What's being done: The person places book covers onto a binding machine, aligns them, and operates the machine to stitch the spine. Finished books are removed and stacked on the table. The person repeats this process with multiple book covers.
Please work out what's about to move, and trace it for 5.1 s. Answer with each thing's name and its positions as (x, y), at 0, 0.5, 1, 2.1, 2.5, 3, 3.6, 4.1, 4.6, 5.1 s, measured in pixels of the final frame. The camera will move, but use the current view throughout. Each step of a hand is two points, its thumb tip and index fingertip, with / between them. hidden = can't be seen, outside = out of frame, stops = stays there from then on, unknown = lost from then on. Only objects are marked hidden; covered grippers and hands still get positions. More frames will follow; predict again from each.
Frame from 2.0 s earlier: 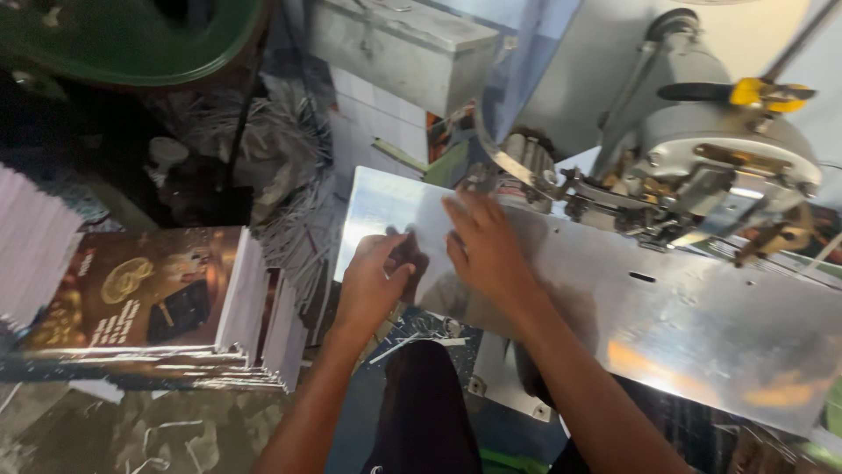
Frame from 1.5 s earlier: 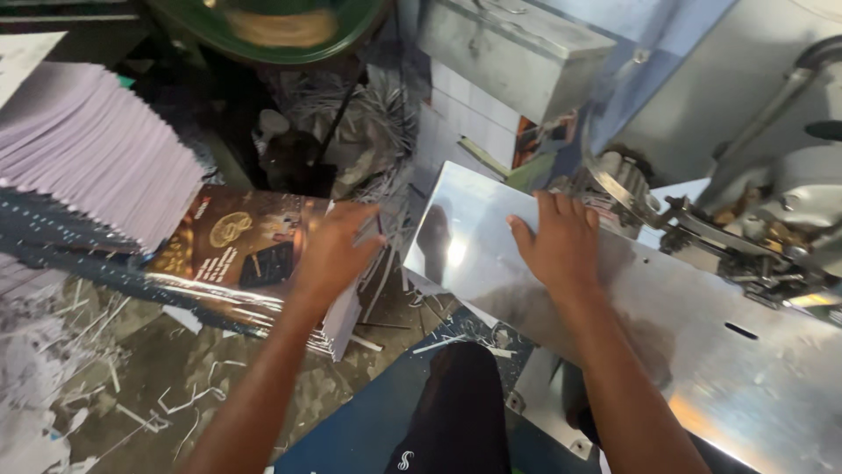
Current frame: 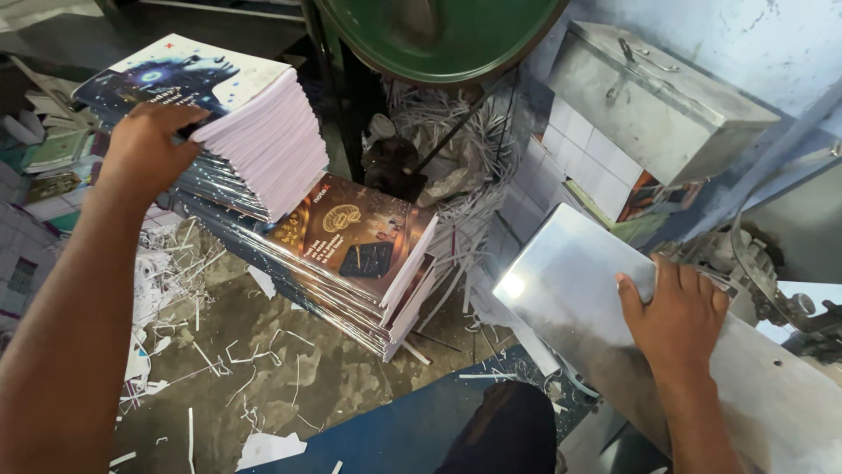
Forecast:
blue and white notebook with face cover: (182, 82) (202, 98) (265, 146) (402, 283) (433, 288) (493, 305) (556, 304) (561, 294) (531, 285) (510, 247)
left hand: (198, 146)/(200, 114) (240, 147)/(242, 122) (311, 208)/(324, 185) (437, 369)/(442, 332) (399, 247)/(390, 212) (440, 238)/(456, 213) (491, 240)/(503, 224) (467, 250)/(474, 238) (440, 272)/(448, 250) (404, 237)/(411, 217)
right hand: (621, 279)/(656, 262) (622, 275)/(657, 253) (395, 198)/(376, 204) (454, 304)/(456, 288) (493, 313)/(496, 284) (553, 342)/(553, 307) (606, 356)/(611, 328) (620, 358)/(624, 327) (618, 342)/(639, 294) (574, 375)/(562, 351)

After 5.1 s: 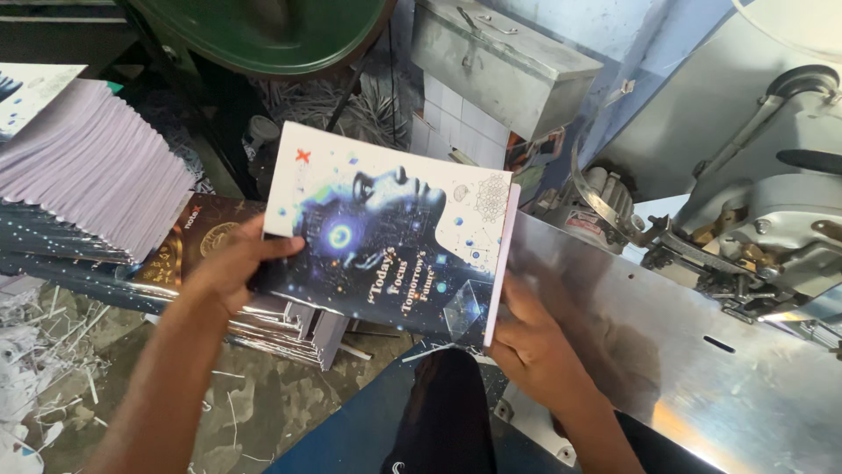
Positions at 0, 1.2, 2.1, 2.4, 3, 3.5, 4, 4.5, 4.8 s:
blue and white notebook with face cover: (388, 234) (471, 253) (495, 266) (510, 272) (567, 299) (613, 328) (634, 330) stops
left hand: (297, 246)/(302, 224) (411, 170)/(412, 172) (441, 179)/(432, 187) (454, 183)/(439, 193) (508, 207)/(487, 218) (550, 230)/(527, 240) (572, 232)/(549, 239) stops
right hand: (482, 340)/(466, 320) (555, 253)/(548, 245) (580, 266)/(588, 294) (598, 272)/(607, 298) (664, 300)/(684, 328) (725, 331)/(740, 359) (755, 342)/(822, 334) (756, 345)/(790, 309) (760, 346)/(791, 311)

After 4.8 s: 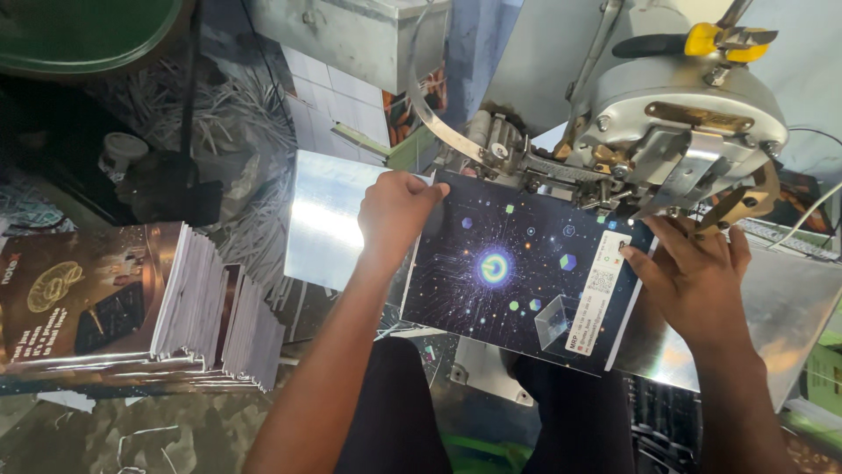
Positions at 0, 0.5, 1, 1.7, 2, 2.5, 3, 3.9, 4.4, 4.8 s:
blue and white notebook with face cover: (524, 273) (525, 271) (564, 278) (597, 287) (597, 288) (639, 298) (659, 301) (679, 308) (697, 313) (733, 323)
left hand: (446, 189)/(426, 202) (439, 192)/(437, 184) (472, 213)/(479, 194) (503, 221)/(509, 205) (503, 220)/(510, 205) (540, 229)/(548, 214) (563, 237)/(571, 218) (581, 244)/(587, 224) (592, 277)/(605, 230) (612, 293)/(628, 242)
right hand: (627, 259)/(646, 220) (625, 254)/(643, 215) (667, 259)/(693, 228) (704, 270)/(726, 240) (708, 270)/(730, 239) (653, 255)/(670, 222) (622, 247)/(646, 211) (640, 253)/(656, 216) (694, 291)/(697, 221) (767, 315)/(773, 231)

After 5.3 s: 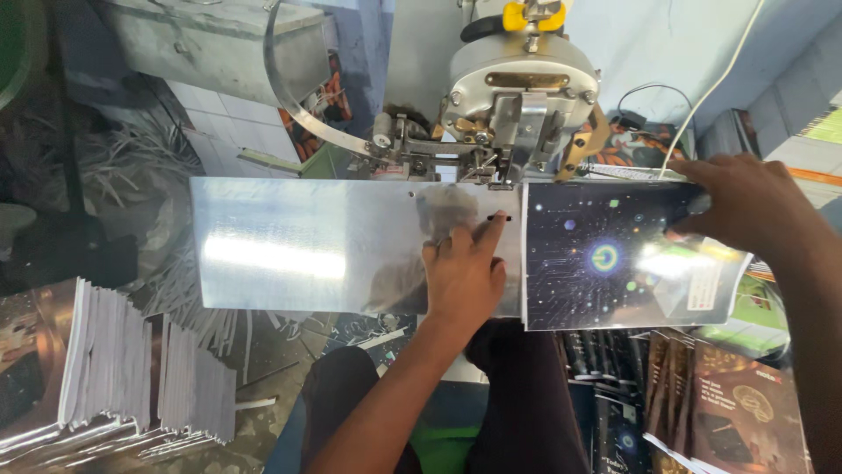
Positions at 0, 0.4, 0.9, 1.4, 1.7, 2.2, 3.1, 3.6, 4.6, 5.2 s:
blue and white notebook with face cover: (631, 255) (746, 260) outside (718, 241) (699, 246) (693, 257) (705, 288) (813, 341) (766, 446) (811, 456)
left hand: (501, 267)/(501, 217) (592, 292)/(585, 271) (694, 313)/(688, 292) (660, 278)/(653, 284) (641, 245)/(637, 265) (620, 252)/(625, 261) (613, 226)/(610, 236) (615, 251)/(616, 252) stops
right hand: (674, 239)/(679, 172) (797, 261)/(818, 221) outside (693, 292)/(702, 270) (658, 306)/(663, 288) (680, 345)/(768, 337) (669, 381)/(663, 362) (759, 417)/(760, 397) (752, 462)/(737, 454) (756, 453)/(764, 449)

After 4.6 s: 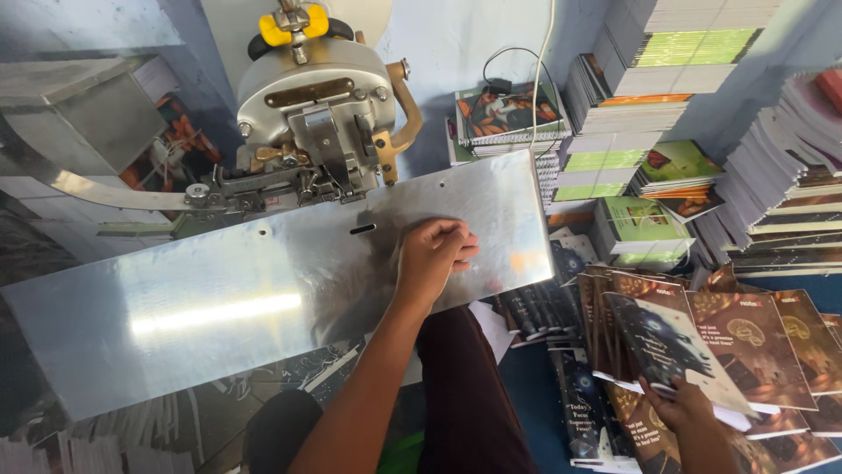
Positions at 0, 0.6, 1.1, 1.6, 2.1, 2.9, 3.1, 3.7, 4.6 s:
blue and white notebook with face cover: (678, 350) (712, 346) (783, 386) hidden hidden hidden hidden hidden hidden
left hand: (462, 228)/(467, 229) (461, 235)/(468, 232) (458, 241)/(463, 230) (374, 276)/(369, 259) (221, 299)/(200, 282) (179, 327)/(145, 296) (183, 328)/(145, 298) (174, 330)/(146, 307) outside
right hand: (672, 369)/(660, 365) (671, 360)/(679, 353) (618, 266)/(634, 240) (531, 270)/(538, 239) (443, 272)/(441, 242) (261, 280)/(236, 265) (201, 286)/(164, 270) (130, 273)/(122, 249) (135, 278)/(127, 252)

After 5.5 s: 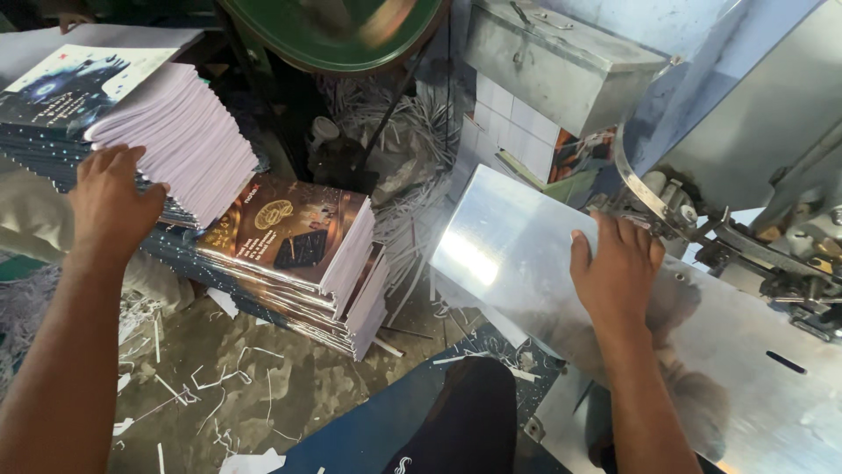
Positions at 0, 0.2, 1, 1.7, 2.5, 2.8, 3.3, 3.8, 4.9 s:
blue and white notebook with face cover: (76, 87) (76, 87) (84, 90) (129, 105) (253, 184) (303, 251) (346, 263) (431, 275) (537, 277)
left hand: (165, 190)/(136, 145) (133, 174)/(84, 121) (117, 156)/(107, 130) (158, 147)/(154, 139) (293, 236)/(295, 217) (354, 315)/(355, 288) (322, 316)/(338, 297) (378, 220)/(383, 178) (430, 248)/(435, 242)
right hand: (577, 234)/(594, 213) (579, 235)/(597, 213) (582, 231)/(599, 216) (587, 234)/(604, 215) (346, 204)/(319, 221) (363, 267)/(358, 272) (408, 291)/(406, 271) (499, 316)/(496, 291) (600, 341)/(599, 308)

